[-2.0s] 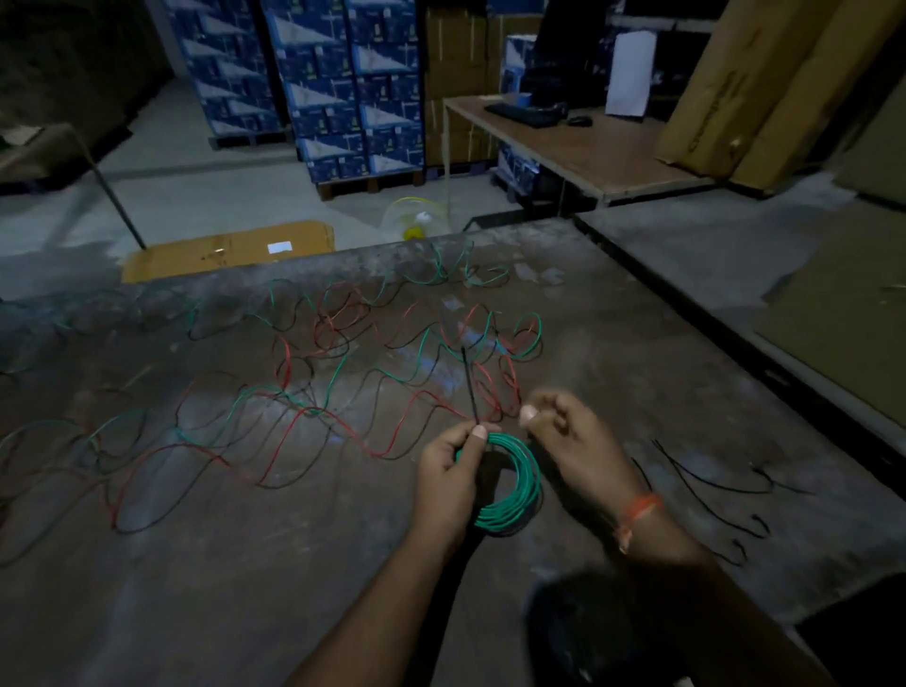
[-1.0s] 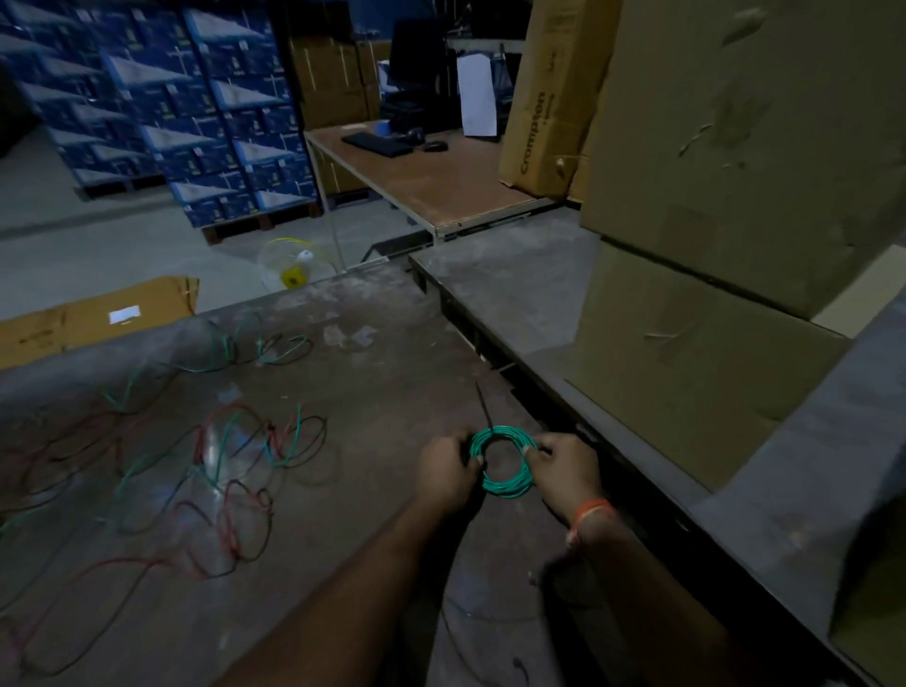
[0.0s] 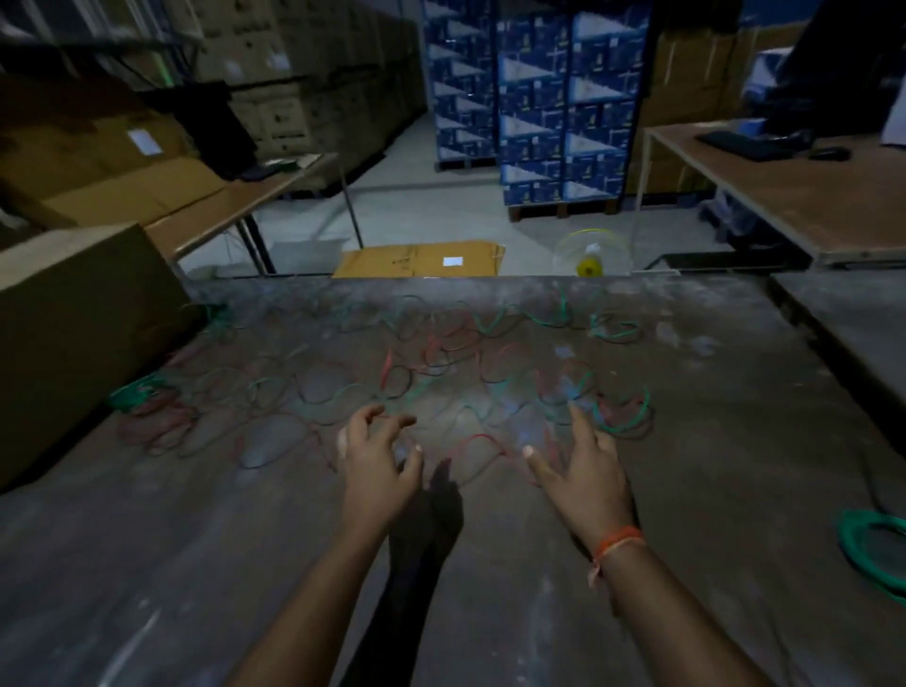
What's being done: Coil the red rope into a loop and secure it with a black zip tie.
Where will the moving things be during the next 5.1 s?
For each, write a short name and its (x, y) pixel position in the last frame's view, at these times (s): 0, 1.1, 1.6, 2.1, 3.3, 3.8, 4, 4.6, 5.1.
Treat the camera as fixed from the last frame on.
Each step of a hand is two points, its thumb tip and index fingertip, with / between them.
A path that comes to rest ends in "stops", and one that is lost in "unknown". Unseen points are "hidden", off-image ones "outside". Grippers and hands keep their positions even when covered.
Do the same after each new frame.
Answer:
red rope: (326, 442) (228, 498) outside (171, 671) outside outside outside outside outside
left hand: (415, 449)/(413, 426) (248, 520)/(253, 495) (147, 657)/(143, 647) (154, 656)/(181, 606) outside/(206, 654) (145, 674)/(178, 678) (145, 662)/(160, 655) outside/(158, 666) (48, 658)/outside
right hand: (527, 453)/(568, 409) (395, 561)/(360, 521) outside/(388, 617) outside/(334, 640) outside outside outside outside (262, 645)/(277, 611)

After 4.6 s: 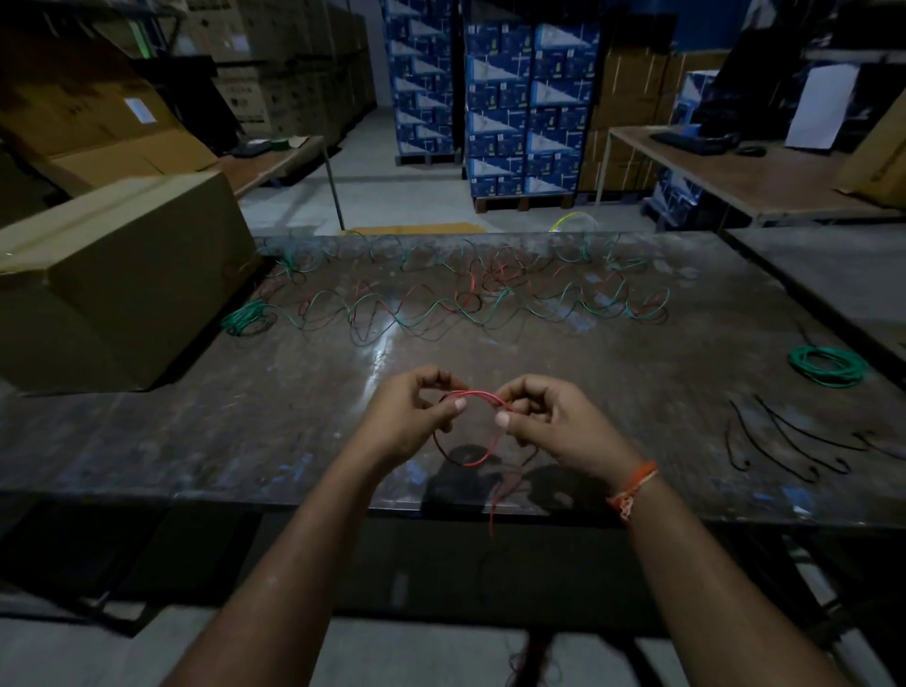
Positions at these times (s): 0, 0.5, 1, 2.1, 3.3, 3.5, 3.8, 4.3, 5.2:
red rope: (474, 422) (485, 333) (496, 301) (445, 398) (488, 324) (481, 317) (493, 362) (466, 339) (476, 207)
left hand: (463, 402)/(463, 387) (436, 355)/(448, 376) (452, 300)/(455, 329) (392, 282)/(416, 272) (433, 336)/(442, 323) (434, 382)/(448, 361) (429, 335)/(445, 335) (390, 277)/(415, 275) (388, 271)/(407, 280)
right hand: (499, 421)/(495, 409) (530, 365)/(533, 350) (539, 307)/(526, 309) (483, 447)/(485, 464) (521, 331)/(505, 318) (535, 330)/(519, 315) (538, 324)/(519, 317) (505, 386)/(499, 394) (553, 210)/(539, 199)

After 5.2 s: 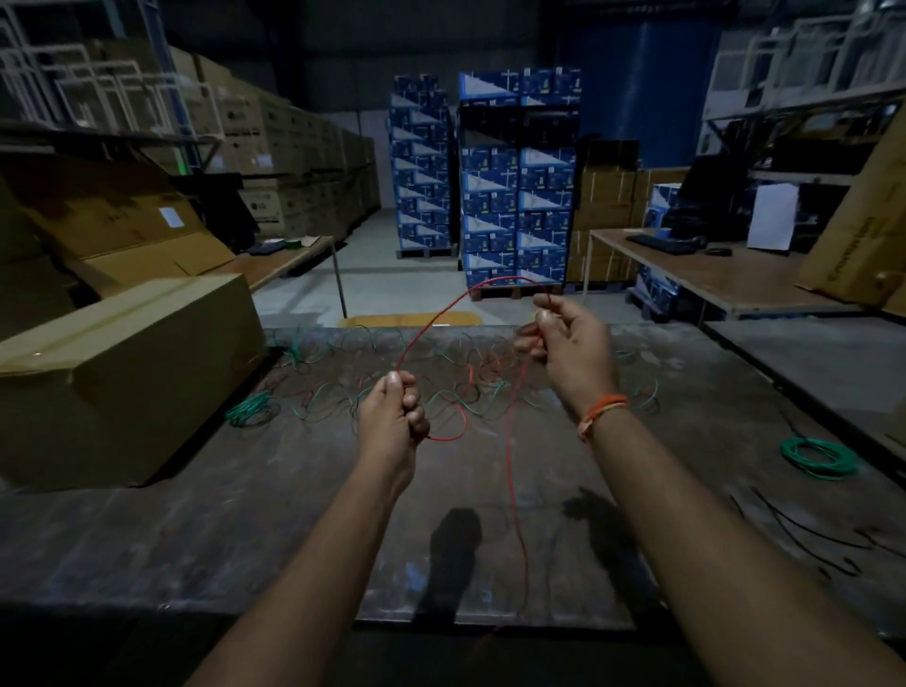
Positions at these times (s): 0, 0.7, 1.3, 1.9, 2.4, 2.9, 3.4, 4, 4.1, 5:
red rope: (474, 319) (483, 363) (447, 421) (471, 402) (470, 438) (467, 447) (478, 450) (478, 450) (476, 451) (409, 425)
left hand: (394, 374)/(412, 383) (431, 371)/(442, 390) (350, 347)/(378, 334) (448, 400)/(471, 421) (448, 401)/(435, 435) (445, 407)/(449, 434) (458, 414)/(465, 434) (453, 420)/(464, 422) (447, 420)/(455, 421) (370, 397)/(373, 391)
right hand: (542, 321)/(529, 313) (537, 368)/(525, 370) (487, 497)/(479, 492) (491, 390)/(487, 395) (482, 412)/(483, 420) (481, 407)/(484, 414) (490, 411)/(489, 416) (498, 425)/(488, 431) (502, 435)/(491, 439) (494, 534)/(492, 560)

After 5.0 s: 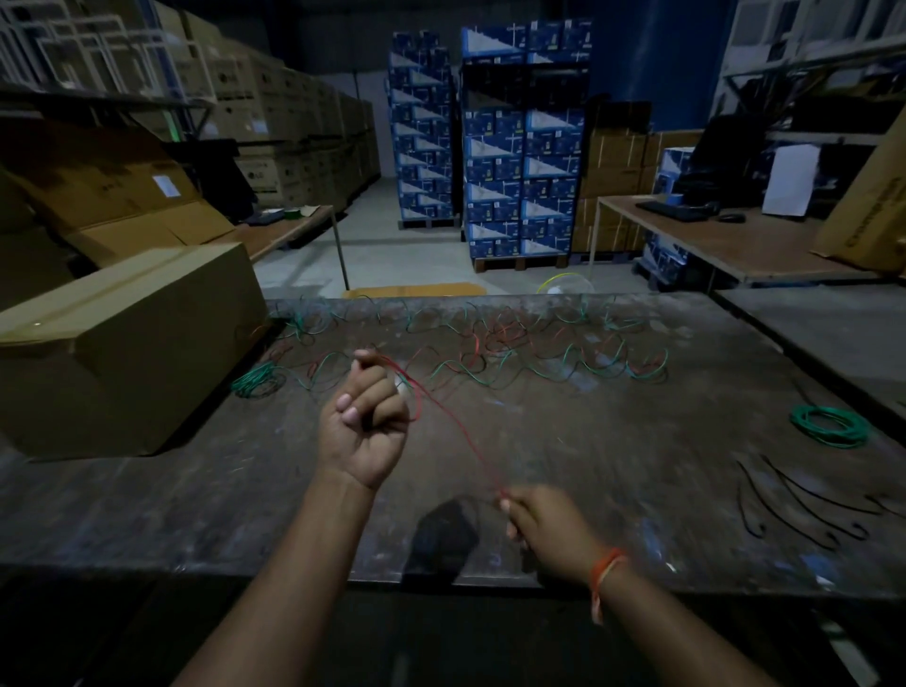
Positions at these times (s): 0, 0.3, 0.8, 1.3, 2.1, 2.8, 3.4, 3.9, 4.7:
red rope: (418, 392) (413, 452) (462, 424) (466, 434) (417, 418) (389, 370) (438, 406) (506, 383) (462, 385)
left hand: (378, 363)/(381, 357) (388, 371)/(387, 367) (444, 391)/(453, 407) (436, 398)/(441, 412) (383, 397)/(379, 407) (355, 337)/(358, 353) (408, 361)/(410, 380) (483, 354)/(488, 364) (442, 358)/(444, 362)
right hand: (503, 501)/(502, 525) (487, 532)/(480, 527) (477, 371)/(479, 371) (485, 404)/(483, 402) (507, 548)/(515, 563) (544, 263)/(521, 276) (456, 382)/(440, 392) (525, 357)/(510, 372) (514, 441)/(520, 444)

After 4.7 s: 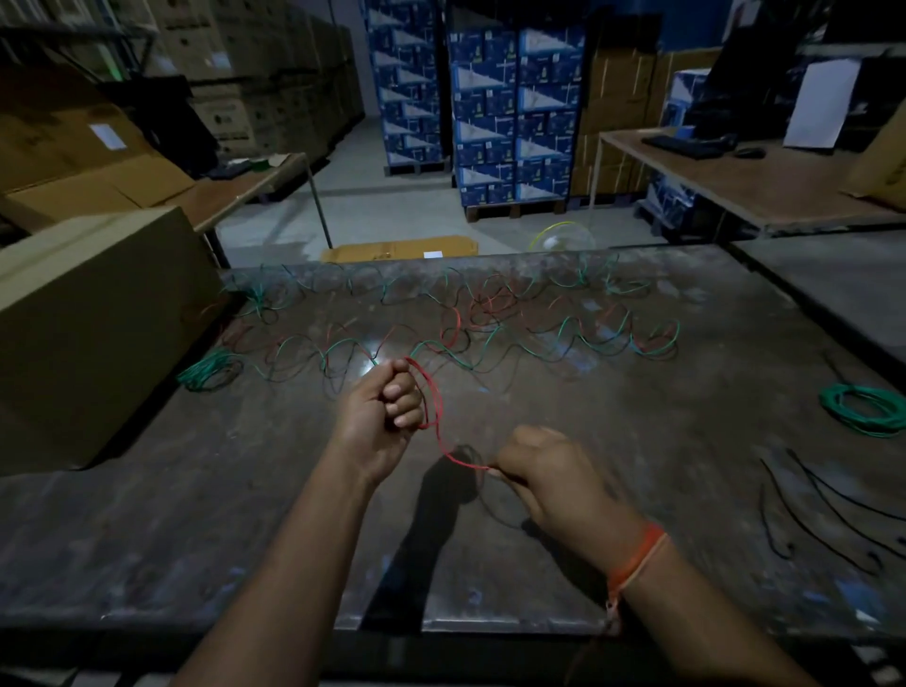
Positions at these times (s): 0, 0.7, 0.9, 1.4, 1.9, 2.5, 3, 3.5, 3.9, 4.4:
red rope: (425, 399) (428, 432) (430, 434) (444, 451) (437, 457) (400, 432) (371, 436) (404, 460) (421, 477) (430, 480)
left hand: (400, 363)/(401, 369) (410, 391)/(422, 416) (407, 391)/(408, 415) (422, 422)/(430, 437) (409, 427)/(411, 439) (366, 411)/(365, 413) (334, 415)/(342, 410) (387, 429)/(407, 439) (398, 438)/(425, 457) (401, 435)/(406, 463)
right hand: (490, 473)/(499, 473) (437, 383)/(440, 376) (440, 392)/(442, 397) (458, 407)/(449, 407) (452, 428)/(439, 418) (460, 491)/(455, 486) (485, 555)/(477, 552) (431, 479)/(415, 473) (429, 433)/(420, 424) (443, 438)/(426, 465)

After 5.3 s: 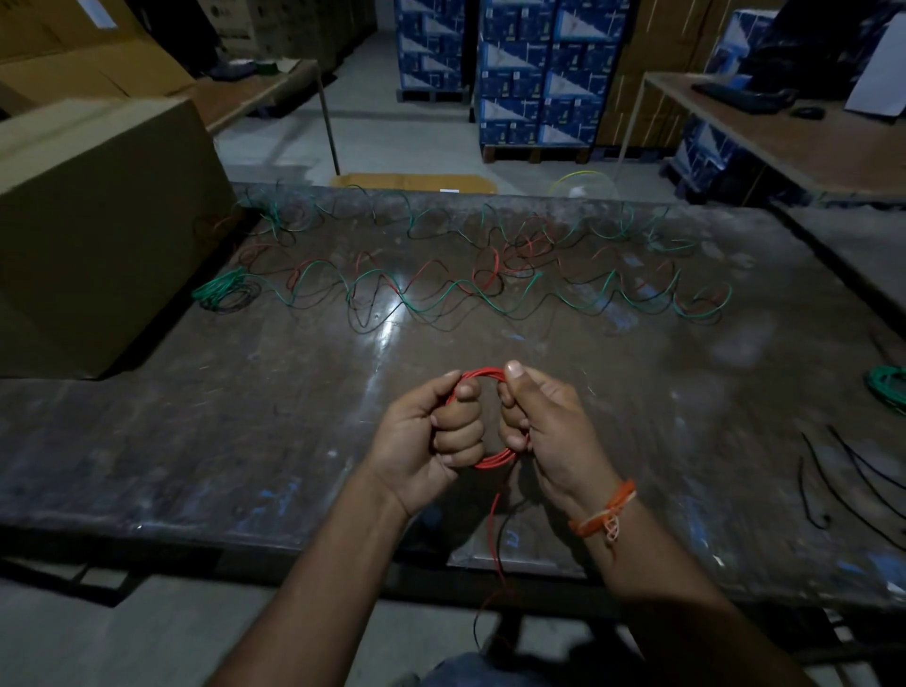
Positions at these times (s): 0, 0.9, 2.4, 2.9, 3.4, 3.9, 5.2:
red rope: (488, 418) (433, 385) (449, 409) (413, 413) (461, 443) (469, 443) (554, 524)
left hand: (465, 375)/(467, 394) (395, 356)/(410, 367) (427, 364)/(447, 389) (409, 375)/(415, 383) (445, 380)/(433, 422) (432, 419)/(424, 440) (515, 453)/(523, 509)
right hand: (509, 361)/(506, 400) (503, 458)/(488, 454) (472, 361)/(459, 392) (444, 365)/(432, 398) (488, 385)/(479, 427) (598, 555)/(607, 549) (560, 465)/(559, 466)

